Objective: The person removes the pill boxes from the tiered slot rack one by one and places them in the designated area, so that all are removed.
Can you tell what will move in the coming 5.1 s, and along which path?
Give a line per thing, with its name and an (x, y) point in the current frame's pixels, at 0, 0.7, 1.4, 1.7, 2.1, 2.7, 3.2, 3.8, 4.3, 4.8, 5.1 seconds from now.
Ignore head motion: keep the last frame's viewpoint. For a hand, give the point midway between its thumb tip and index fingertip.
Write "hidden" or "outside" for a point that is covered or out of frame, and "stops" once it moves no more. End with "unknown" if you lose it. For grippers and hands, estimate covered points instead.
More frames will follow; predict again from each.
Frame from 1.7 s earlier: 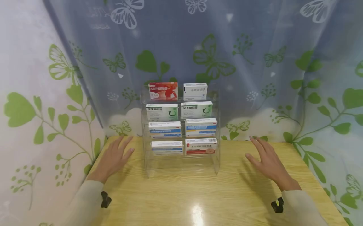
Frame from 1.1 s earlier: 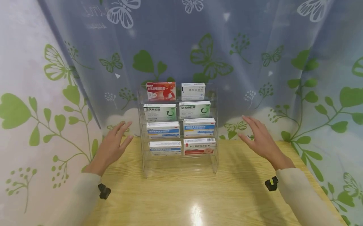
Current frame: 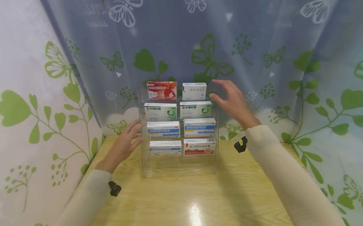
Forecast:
small white pill box: (195, 92) (195, 92) (194, 91) (193, 82) (203, 71) (239, 89) (240, 116) (237, 135) (237, 144) (236, 147) (235, 149)
right hand: (210, 89) (198, 84) (198, 88) (198, 78) (210, 68) (245, 86) (245, 111) (240, 129) (240, 137) (239, 140) (238, 142)

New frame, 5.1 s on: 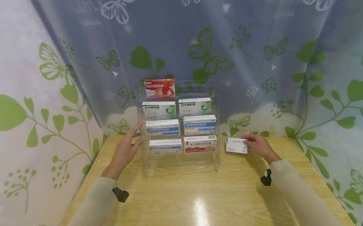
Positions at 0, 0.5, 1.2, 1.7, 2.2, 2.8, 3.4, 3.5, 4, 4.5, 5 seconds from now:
right hand: (240, 138) (239, 138) (237, 139) (237, 140) (239, 136) (239, 105) (213, 86) (208, 85) (185, 82) (179, 81) (171, 83)

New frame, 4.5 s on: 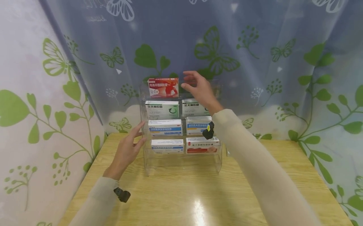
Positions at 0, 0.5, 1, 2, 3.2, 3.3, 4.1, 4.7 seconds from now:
red pill box: (163, 88) (163, 88) (162, 89) (198, 76) (263, 117) (265, 123) (265, 145) (263, 152)
right hand: (183, 81) (175, 83) (174, 83) (212, 70) (272, 112) (273, 118) (272, 136) (268, 142)

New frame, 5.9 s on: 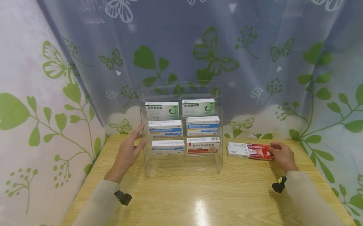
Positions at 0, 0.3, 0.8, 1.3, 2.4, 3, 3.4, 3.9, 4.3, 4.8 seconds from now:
green and white pill box: (199, 107) (199, 107) (199, 107) (199, 107) (199, 107) (199, 107) (197, 110) (197, 98) (210, 96) (236, 113)
right hand: (266, 143) (267, 136) (258, 116) (243, 104) (210, 100) (203, 105) (202, 106) (204, 95) (220, 92) (244, 110)

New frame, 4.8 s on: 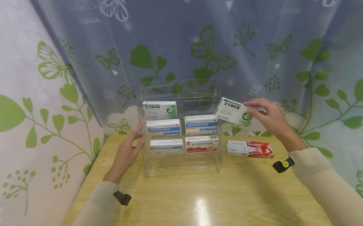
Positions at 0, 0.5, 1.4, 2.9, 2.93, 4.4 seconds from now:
green and white pill box: (234, 112) (242, 141) (239, 164) (237, 162) (237, 162) (229, 163)
right hand: (242, 108) (247, 133) (240, 154) (245, 159) (245, 159) (254, 147)

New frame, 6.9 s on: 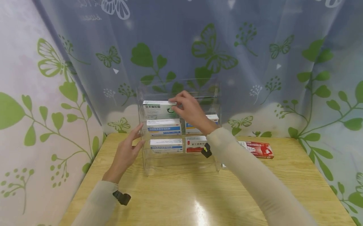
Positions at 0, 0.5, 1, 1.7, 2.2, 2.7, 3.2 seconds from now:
green and white pill box: (161, 110) (167, 101) (197, 94) (250, 116) (269, 144) (270, 163) (267, 165)
right hand: (171, 105) (180, 97) (210, 89) (262, 110) (278, 137) (276, 153) (274, 155)

